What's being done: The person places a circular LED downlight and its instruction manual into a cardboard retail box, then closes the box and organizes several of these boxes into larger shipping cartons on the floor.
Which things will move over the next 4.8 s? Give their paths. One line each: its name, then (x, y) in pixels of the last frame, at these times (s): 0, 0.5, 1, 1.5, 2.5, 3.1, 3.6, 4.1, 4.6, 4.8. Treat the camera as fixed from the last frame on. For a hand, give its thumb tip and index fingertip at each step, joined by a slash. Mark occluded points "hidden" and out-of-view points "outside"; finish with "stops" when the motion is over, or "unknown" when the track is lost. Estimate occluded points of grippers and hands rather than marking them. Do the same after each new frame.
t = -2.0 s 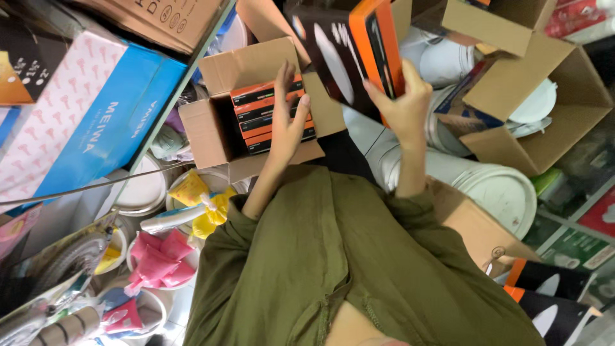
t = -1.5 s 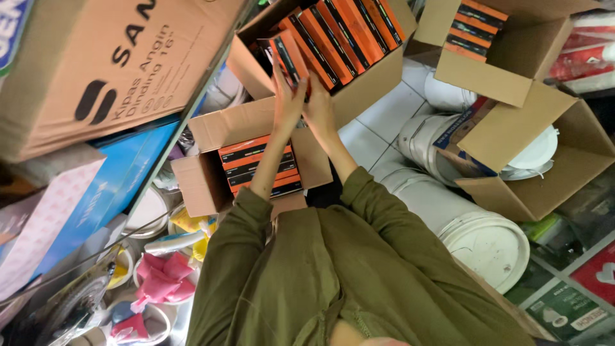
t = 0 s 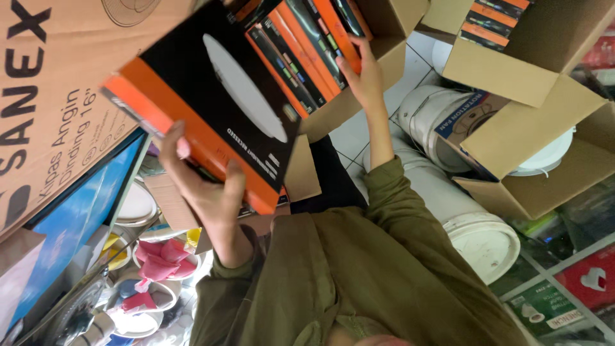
black and orange closed downlight box: (211, 106) (330, 47) (322, 41) (322, 31) (328, 31) (326, 33) (324, 37) (315, 33) (311, 39) (311, 39)
black and orange closed downlight box: (341, 29) hidden hidden hidden hidden (338, 23) (337, 28) (335, 23) (328, 29) (328, 31)
left hand: (238, 155)/(188, 120) (330, 44)/(292, 5) (338, 48)/(300, 3) (334, 50)/(317, 21) (335, 55)/(319, 27) (335, 57)/(315, 29) (327, 59)/(315, 32) (316, 65)/(301, 34) (315, 60)/(298, 32) (312, 62)/(295, 34)
right hand: (339, 59)/(351, 40) (340, 72)/(343, 56) (331, 80)/(380, 56) (327, 79)/(351, 35) (346, 55)/(349, 30) (332, 52)/(339, 24) (328, 65)/(341, 22) (320, 69)/(338, 18) stops

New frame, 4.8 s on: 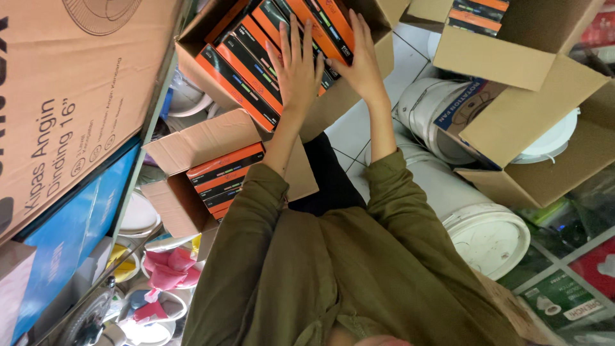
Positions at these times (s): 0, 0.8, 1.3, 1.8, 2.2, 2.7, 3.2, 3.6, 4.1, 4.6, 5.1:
black and orange closed downlight box: (321, 29) (580, 226) stops
black and orange closed downlight box: (339, 21) (610, 220) stops
round white LED downlight: (552, 135) (552, 135) (552, 135) (552, 135) (552, 135) (552, 135) (552, 135) (589, 131) outside outside outside
left hand: (319, 53)/(305, 21) (341, 125)/(341, 104) (370, 203)/(379, 189) (451, 282)/(464, 274) (509, 295)/(521, 292) (563, 222)/(572, 221) outside (606, 121)/outside outside outside outside
right hand: (328, 62)/(353, 9) (374, 116)/(388, 93) (422, 215)/(430, 203) (455, 318)/(466, 313) outside/(534, 345) (569, 313)/(586, 307) outside outside outside outside outside

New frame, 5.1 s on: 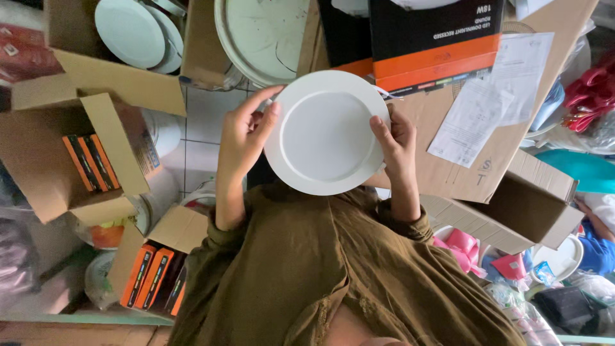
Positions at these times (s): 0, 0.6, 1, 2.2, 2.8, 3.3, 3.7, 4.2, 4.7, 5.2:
round white LED downlight: (327, 133) (369, 130) (371, 177) stops
black and orange retail box with open flaps: (435, 34) (435, 34) (435, 34) (308, 55) (294, 100) (297, 125) (314, 149) (311, 133) (315, 121) (312, 125)
left hand: (278, 105)/(281, 90) (323, 124)/(315, 110) (321, 86)/(318, 68) (199, 95)/(201, 77) (222, 150)/(205, 147) (244, 188)/(181, 141) (256, 255)/(247, 244) (298, 212)/(288, 214) (309, 193)/(300, 191) (297, 225)/(252, 200)
right hand: (374, 119)/(371, 122) (392, 108)/(395, 109) (476, 40)/(507, 15) (405, 71)/(424, 18) (350, 113)/(354, 106) (346, 132)/(352, 96) (384, 158)/(453, 104) (381, 144)/(406, 119) (391, 138)/(418, 114) (388, 140)/(406, 121)

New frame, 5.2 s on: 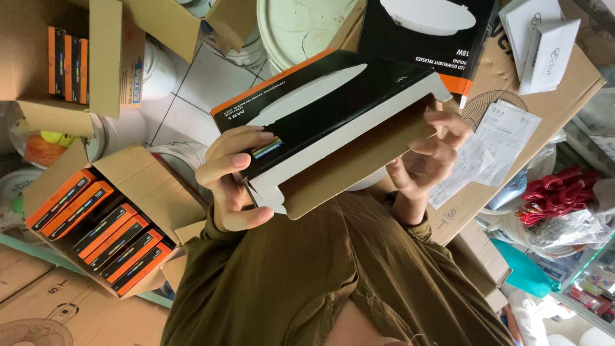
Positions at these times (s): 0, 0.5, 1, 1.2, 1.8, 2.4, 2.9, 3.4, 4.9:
black and orange retail box with open flaps: (325, 113) (325, 115) (325, 117) (327, 115) (317, 110) (314, 108) (302, 111) (309, 109) (317, 98)
left hand: (274, 204)/(241, 155) (295, 192)/(272, 156) (258, 222)/(254, 207) (264, 229)/(264, 216) (282, 215)/(283, 183) (264, 175)/(228, 177) (255, 180)/(222, 198) (279, 216)/(269, 179) (267, 152)/(219, 160)
right hand: (390, 157)/(413, 144) (396, 149)/(420, 134) (399, 145)/(424, 130) (399, 144)/(427, 127) (402, 146)/(448, 119) (433, 132)/(449, 94) (400, 121)/(392, 99) (424, 138)/(404, 100) (387, 141)/(407, 89)

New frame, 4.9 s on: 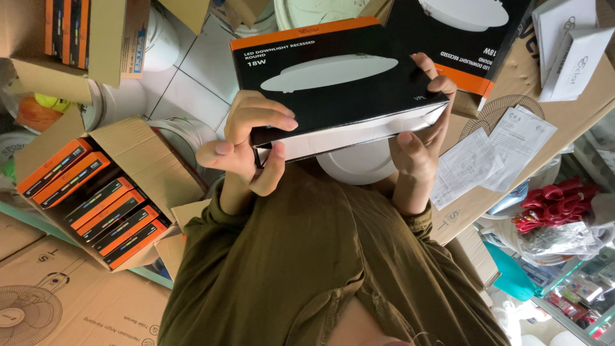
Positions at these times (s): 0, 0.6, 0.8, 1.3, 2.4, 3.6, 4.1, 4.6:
black and orange retail box with open flaps: (336, 85) (339, 84) (338, 83) (291, 91) (314, 93) (347, 112) stops
left hand: (278, 138)/(231, 142) (281, 131)/(248, 142) (280, 134)/(250, 142) (169, 193)/(201, 120) (233, 94)/(197, 51) (232, 134)/(230, 124) (255, 147)/(237, 82) (297, 121)/(250, 92)
right hand: (403, 137)/(429, 84) (400, 129)/(431, 82) (393, 135)/(429, 81) (343, 149)/(374, 108) (373, 135)/(387, 80) (476, 140)/(477, 116) (454, 141)/(465, 88) (390, 143)/(448, 105)

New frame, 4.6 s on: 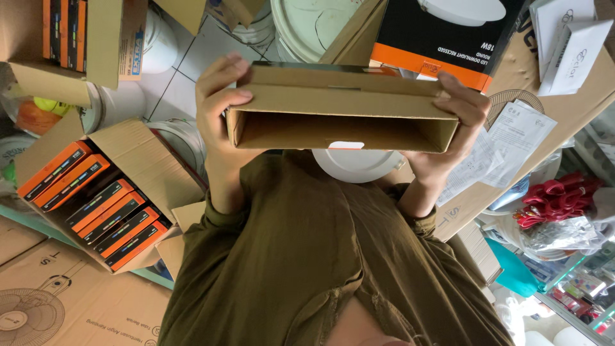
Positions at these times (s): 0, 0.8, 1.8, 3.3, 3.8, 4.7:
round white LED downlight: (357, 161) (357, 161) (373, 137) (316, 142) (309, 130) (308, 144)
black and orange retail box with open flaps: (342, 109) (264, 103) (271, 102) (315, 120) (327, 114) (321, 127)
left hand: (293, 121)/(244, 93) (235, 168)/(164, 120) (292, 153)/(235, 87) (271, 193)/(234, 108) (290, 180)/(254, 98) (265, 194)/(238, 111)
right hand: (387, 140)/(444, 101) (372, 128)/(390, 86) (420, 146)/(454, 138) (345, 166)/(353, 161) (339, 164)/(345, 152) (370, 162)/(375, 150)

